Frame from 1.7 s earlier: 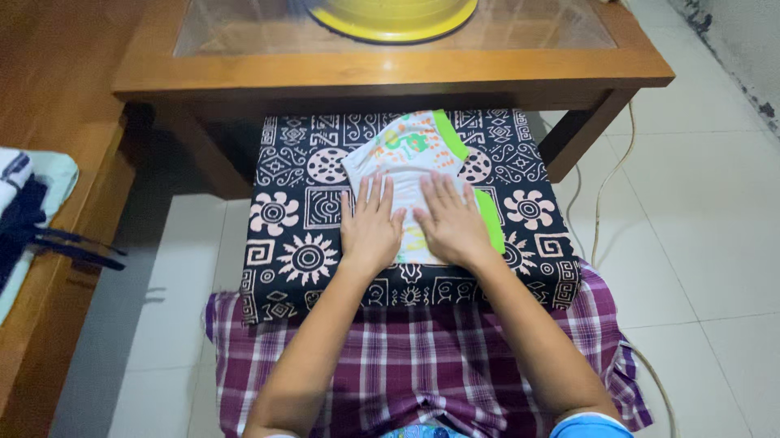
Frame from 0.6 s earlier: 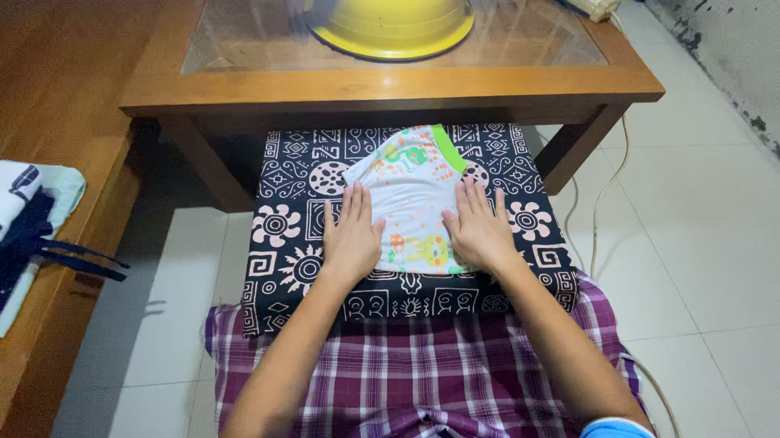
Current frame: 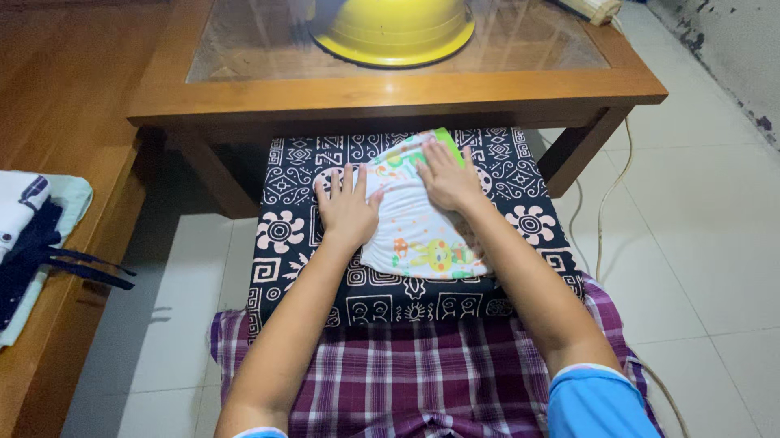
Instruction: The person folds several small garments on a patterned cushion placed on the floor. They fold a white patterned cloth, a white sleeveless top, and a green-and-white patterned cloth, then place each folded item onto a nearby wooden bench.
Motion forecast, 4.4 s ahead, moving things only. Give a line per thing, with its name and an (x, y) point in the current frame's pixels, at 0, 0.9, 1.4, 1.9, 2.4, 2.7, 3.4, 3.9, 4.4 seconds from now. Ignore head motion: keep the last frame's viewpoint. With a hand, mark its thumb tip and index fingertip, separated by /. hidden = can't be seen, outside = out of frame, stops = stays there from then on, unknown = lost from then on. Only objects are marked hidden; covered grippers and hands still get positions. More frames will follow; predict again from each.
white patterned baby shorts with green cuffs: (420, 209) (421, 213) (421, 210) (416, 206) (422, 211) (422, 203) (425, 213) (425, 207) (431, 232)
left hand: (378, 196)/(360, 169) (355, 168)/(356, 162) (383, 201)/(372, 173) (413, 234)/(403, 204) (396, 234)/(382, 203) (417, 242)/(409, 209) (377, 191)/(356, 160) (367, 171)/(366, 159) (369, 221)/(377, 210)
right hand: (421, 168)/(428, 144) (434, 161)/(443, 136) (426, 176)/(430, 149) (422, 231)/(426, 196) (456, 229)/(473, 192) (427, 244)/(433, 209) (450, 166)/(464, 152) (441, 147)/(454, 137) (482, 223)/(473, 201)

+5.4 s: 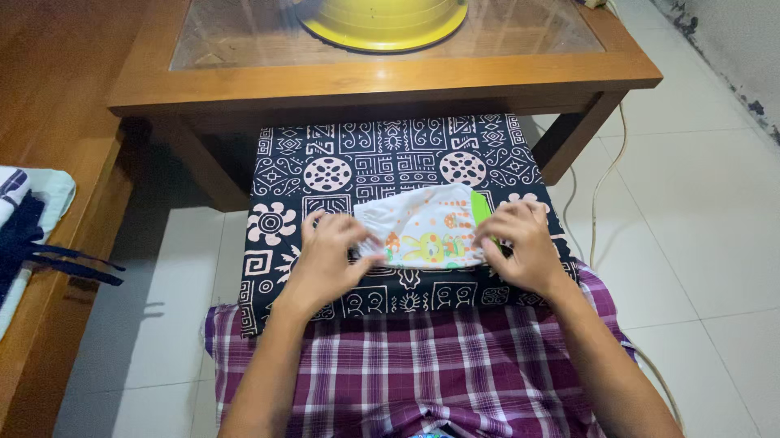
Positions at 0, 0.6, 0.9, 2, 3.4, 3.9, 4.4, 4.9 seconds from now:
white patterned baby shorts with green cuffs: (423, 227) (421, 224) (417, 211) stops
left hand: (380, 259)/(375, 246) (377, 206)/(367, 199) (376, 192)/(364, 176) (398, 213)/(389, 183) (372, 213)/(357, 180) (402, 212)/(396, 182) (397, 208)/(387, 176) (392, 213)/(381, 182)
right hand: (486, 241)/(480, 241) (456, 202)/(471, 193) (452, 185)/(466, 162) (410, 211)/(418, 178) (453, 203)/(477, 172) (425, 207)/(433, 175) (432, 209)/(444, 174) (439, 204)/(457, 172)

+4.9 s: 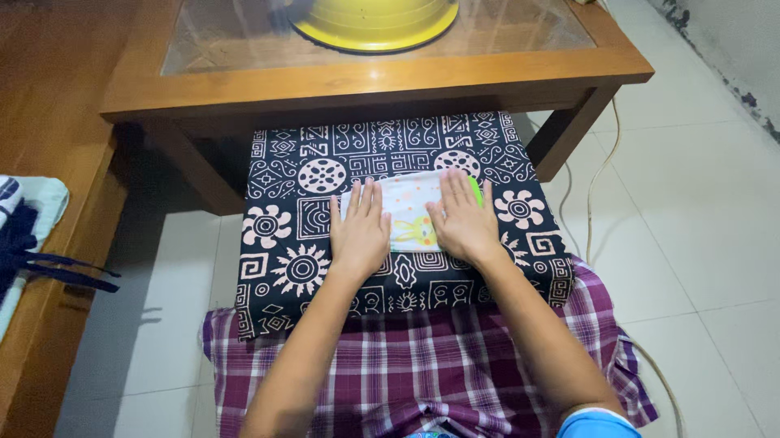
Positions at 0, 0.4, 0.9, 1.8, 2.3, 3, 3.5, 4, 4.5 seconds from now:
white patterned baby shorts with green cuffs: (411, 212) (410, 212) (410, 219) (415, 227) stops
left hand: (385, 215)/(373, 185) (370, 195)/(368, 169) (364, 207)/(374, 202) (365, 233)/(377, 223) (397, 231)/(392, 206) (400, 232)/(391, 196) (389, 231)/(371, 198) (400, 234)/(395, 204) (384, 233)/(368, 198)
right hand: (431, 205)/(448, 173) (439, 185)/(437, 161) (445, 200)/(439, 173) (466, 237)/(455, 223) (406, 235)/(402, 202) (410, 226)/(414, 191) (438, 227)/(458, 194) (408, 230)/(413, 197) (433, 228)/(453, 194)

